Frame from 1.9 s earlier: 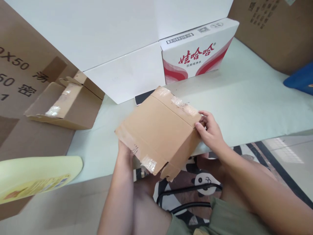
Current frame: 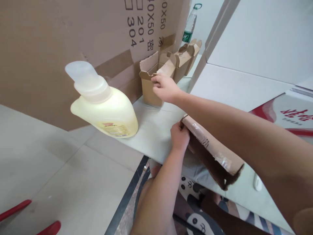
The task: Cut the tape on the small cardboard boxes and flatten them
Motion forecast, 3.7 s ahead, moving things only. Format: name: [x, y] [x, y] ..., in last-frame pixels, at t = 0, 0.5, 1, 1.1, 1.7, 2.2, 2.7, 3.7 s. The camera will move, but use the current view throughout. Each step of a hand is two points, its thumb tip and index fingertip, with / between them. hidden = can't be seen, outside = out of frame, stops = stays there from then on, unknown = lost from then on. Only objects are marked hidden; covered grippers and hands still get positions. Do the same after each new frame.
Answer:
small brown cardboard box: [213, 151] [210, 130] [201, 110] [206, 113] [208, 115] stops
small brown cardboard box: [156, 82] [212, 51] [281, 151] [275, 158] [278, 149] [263, 146] [245, 176] [246, 171]
white utility knife: [257, 181] [257, 181] [257, 181] [257, 181] [257, 181] [269, 168] outside outside
left hand: [188, 126]/[191, 127] [185, 122]/[183, 119] [178, 113]/[172, 110] [182, 119]/[173, 111] [267, 193]/[275, 176] [247, 159]/[236, 150] [223, 188]/[212, 178] [231, 185]/[218, 173]
right hand: [154, 89]/[149, 84] outside/[292, 10] outside outside outside/[292, 197] [274, 179]/[264, 165] outside outside

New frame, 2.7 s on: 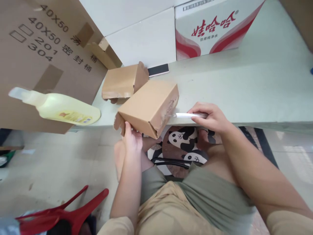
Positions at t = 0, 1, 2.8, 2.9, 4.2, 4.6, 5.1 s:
small brown cardboard box: [149, 108] [150, 104] [153, 98] [156, 101] [155, 97] stops
white utility knife: [188, 116] [185, 114] [178, 120] [176, 120] [177, 119] [175, 122] [171, 124]
left hand: [127, 120]/[128, 118] [129, 116]/[129, 114] [137, 118]/[118, 105] [145, 119]/[128, 99] [161, 122]/[159, 104] [161, 119]/[158, 102] [158, 119]/[158, 102]
right hand: [192, 118]/[188, 118] [190, 115]/[186, 114] [182, 120]/[177, 120] [182, 119]/[178, 119] [175, 123]/[178, 127] [173, 124]/[175, 128] [171, 127]/[172, 131]

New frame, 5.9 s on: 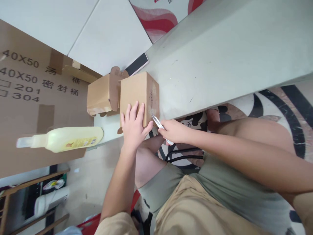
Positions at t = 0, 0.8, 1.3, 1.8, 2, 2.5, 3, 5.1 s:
small brown cardboard box: [139, 99] [140, 99] [139, 100] [139, 99] [140, 100] [140, 100] [140, 100] [109, 86]
white utility knife: [161, 128] [162, 136] [161, 133] [160, 132] [160, 135] [161, 136] [162, 136] [212, 55]
left hand: [152, 121]/[144, 104] [150, 121]/[144, 105] [151, 122]/[144, 105] [151, 122]/[144, 105] [151, 122]/[144, 104] [151, 122]/[144, 105] [152, 122]/[144, 104] [81, 116]/[79, 112]
right hand: [161, 131]/[160, 134] [161, 139]/[162, 139] [160, 134]/[160, 136] [159, 134]/[159, 136] [160, 136]/[159, 138] [160, 138]/[160, 139] [159, 138]/[159, 139] [186, 83]/[183, 80]

